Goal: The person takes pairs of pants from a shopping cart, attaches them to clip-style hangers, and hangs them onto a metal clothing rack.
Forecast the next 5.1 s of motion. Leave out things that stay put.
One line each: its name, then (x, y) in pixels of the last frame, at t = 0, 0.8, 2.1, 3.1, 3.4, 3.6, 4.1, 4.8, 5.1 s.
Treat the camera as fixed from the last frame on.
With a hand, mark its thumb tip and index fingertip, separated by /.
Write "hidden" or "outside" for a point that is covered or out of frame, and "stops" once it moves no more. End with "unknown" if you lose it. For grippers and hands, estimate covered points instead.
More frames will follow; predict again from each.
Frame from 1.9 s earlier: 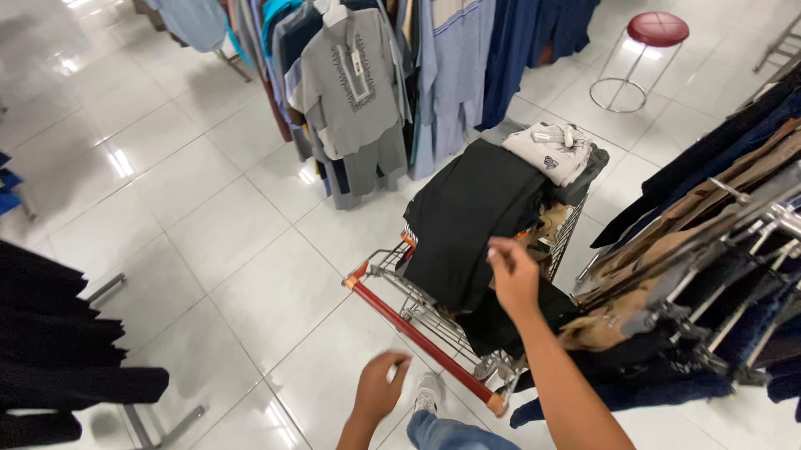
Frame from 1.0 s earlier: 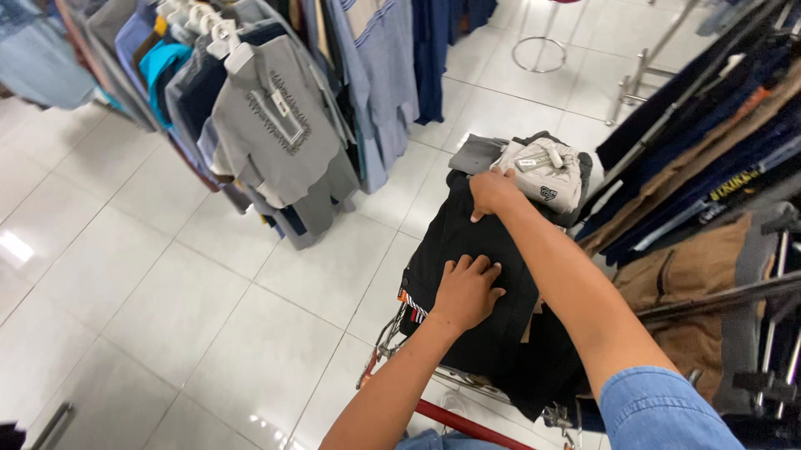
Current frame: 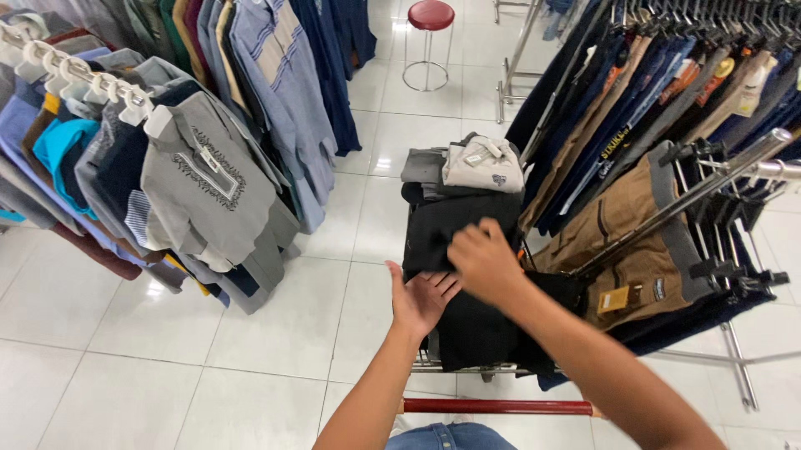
black pants with striped waistband lining: (463, 281) (476, 431) outside outside outside outside outside outside outside
left hand: (390, 261)/(439, 263) outside/(460, 426) outside outside outside outside outside outside outside
right hand: (452, 264)/(458, 258) (503, 403)/(499, 387) outside outside outside outside outside outside outside

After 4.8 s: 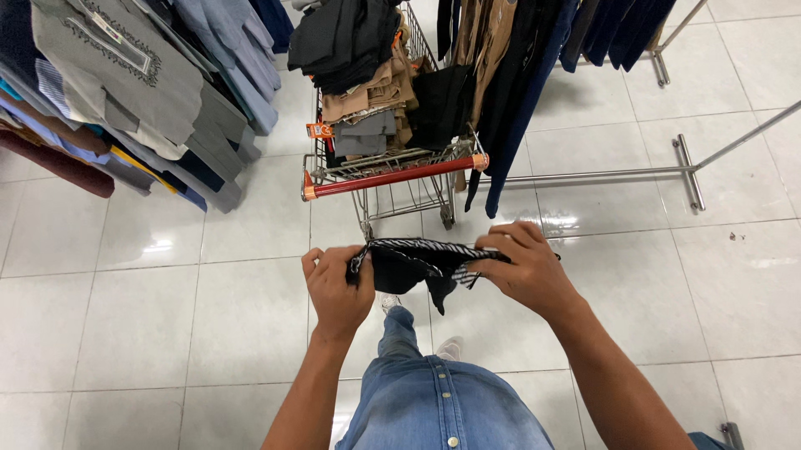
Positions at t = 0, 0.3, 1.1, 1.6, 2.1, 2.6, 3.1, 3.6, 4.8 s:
black pants with striped waistband lining: (419, 265) (428, 258) (421, 286) (427, 279) (433, 283) (422, 281) (413, 282) (424, 281) (430, 299)
left hand: (366, 251)/(363, 253) (362, 269)/(365, 279) (371, 286)/(370, 295) (392, 310)/(391, 315) (403, 312)/(403, 308) (384, 302)/(381, 299) (371, 295)/(366, 289) (413, 307)/(409, 299) (439, 318)/(425, 311)
right hand: (470, 264)/(475, 266) (456, 286)/(464, 283) (444, 288)/(446, 287) (451, 289)/(450, 289) (454, 282)/(452, 280) (437, 285)/(440, 288) (434, 272)/(440, 271) (432, 282)/(438, 280) (436, 303)/(442, 305)

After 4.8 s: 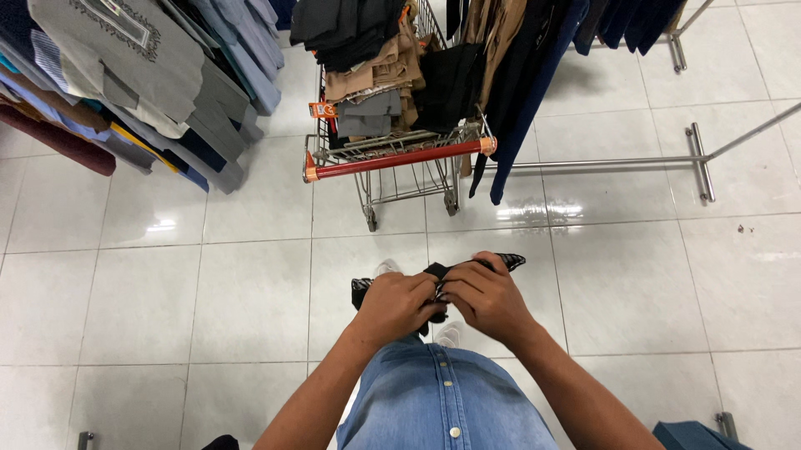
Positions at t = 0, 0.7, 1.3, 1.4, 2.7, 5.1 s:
black pants with striped waistband lining: (434, 285) (440, 285) (432, 289) (423, 273) (388, 124) (414, 135)
left hand: (443, 305)/(429, 298) (431, 270)/(441, 264) (410, 283)/(419, 279) (406, 257)/(418, 252) (378, 89)/(388, 79) (694, 144)/(697, 148)
right hand: (440, 289)/(446, 292) (456, 267)/(453, 266) (454, 279)/(451, 280) (440, 253)/(438, 250) (388, 75)/(402, 73) (647, 224)/(643, 224)

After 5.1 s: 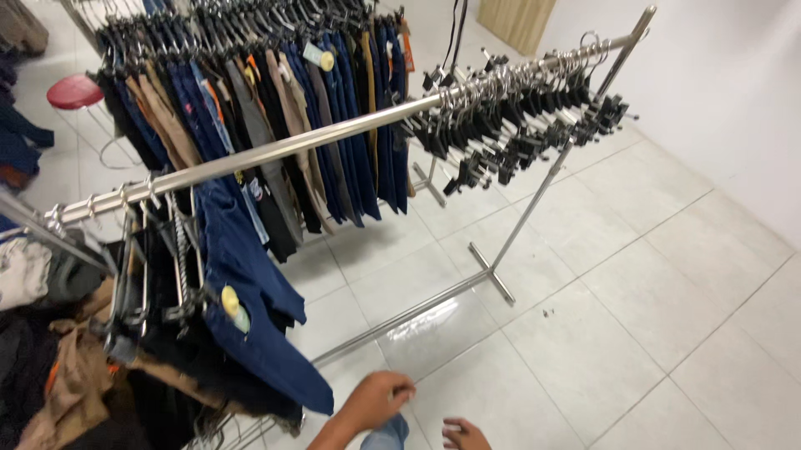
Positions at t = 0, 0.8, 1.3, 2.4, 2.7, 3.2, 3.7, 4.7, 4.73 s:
black and metal clip hanger: hidden (433, 168) (425, 170) (427, 172) (416, 261) (384, 401) outside outside outside
left hand: (409, 392)/(413, 395) (430, 166)/(425, 163) (424, 171)/(424, 168) (428, 175)/(432, 169) (415, 249)/(409, 241) (389, 384)/(385, 393) outside/(311, 436) outside outside
right hand: (442, 424)/(441, 419) (439, 199)/(439, 191) (442, 202)/(440, 189) (441, 219)/(441, 199) (441, 309)/(446, 296) (432, 407)/(422, 391) (415, 439)/(387, 423) outside outside

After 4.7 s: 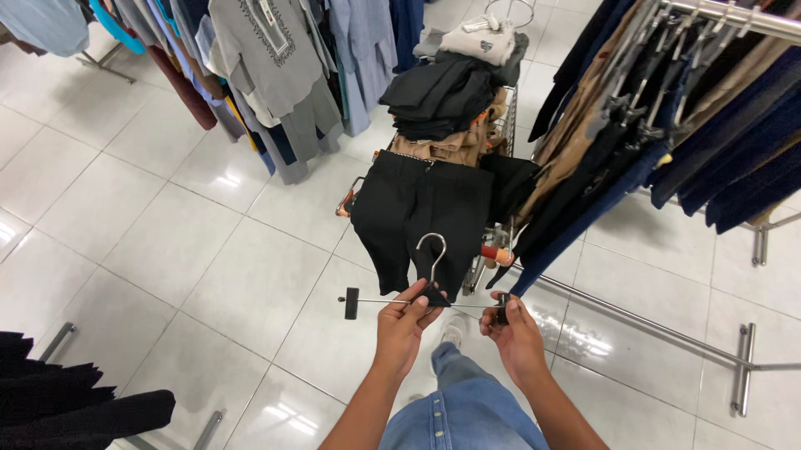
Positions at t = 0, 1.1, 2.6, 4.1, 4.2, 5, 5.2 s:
black pants with striped waistband lining: (421, 212) (421, 212) (408, 208) (411, 208) (410, 207) (422, 235) (422, 226)
black and metal clip hanger: (432, 296) (437, 172) (431, 142) (428, 151) (431, 151) (430, 184) (431, 174)
left hand: (424, 299)/(424, 281) (420, 160)/(422, 162) (390, 153)/(392, 155) (381, 167)/(381, 164) stops
right hand: (511, 302)/(491, 299) (397, 163)/(403, 158) (400, 137)/(406, 130) (379, 137)/(382, 130) (380, 137)/(382, 131) (490, 202)/(492, 200) (491, 203)/(494, 194)

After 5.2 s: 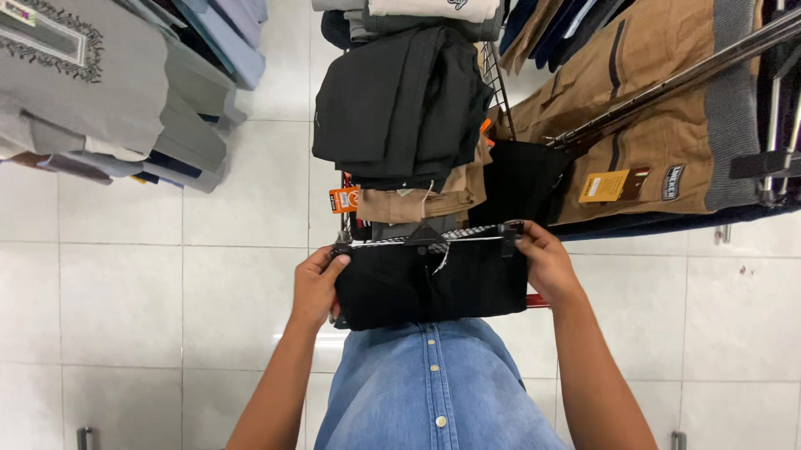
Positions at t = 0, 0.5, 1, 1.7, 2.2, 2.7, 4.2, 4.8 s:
black pants with striped waistband lining: (431, 280) (425, 297) (440, 294) (443, 295) (445, 297) (443, 297) (425, 290) (410, 289)
black and metal clip hanger: (425, 235) (414, 263) (408, 255) (411, 248) (411, 249) (410, 248) (414, 243) (409, 241)
left hand: (353, 259)/(352, 247) (334, 298)/(330, 285) (378, 273)/(349, 265) (496, 231)/(487, 215) (497, 222)/(489, 212) (500, 226)/(490, 214) (335, 277)/(331, 275) (335, 273)/(334, 272)
right hand: (514, 241)/(512, 223) (504, 266)/(500, 245) (488, 248)/(484, 228) (500, 230)/(489, 214) (501, 231)/(493, 224) (494, 232)/(495, 220) (340, 279)/(336, 242) (320, 272)/(323, 257)

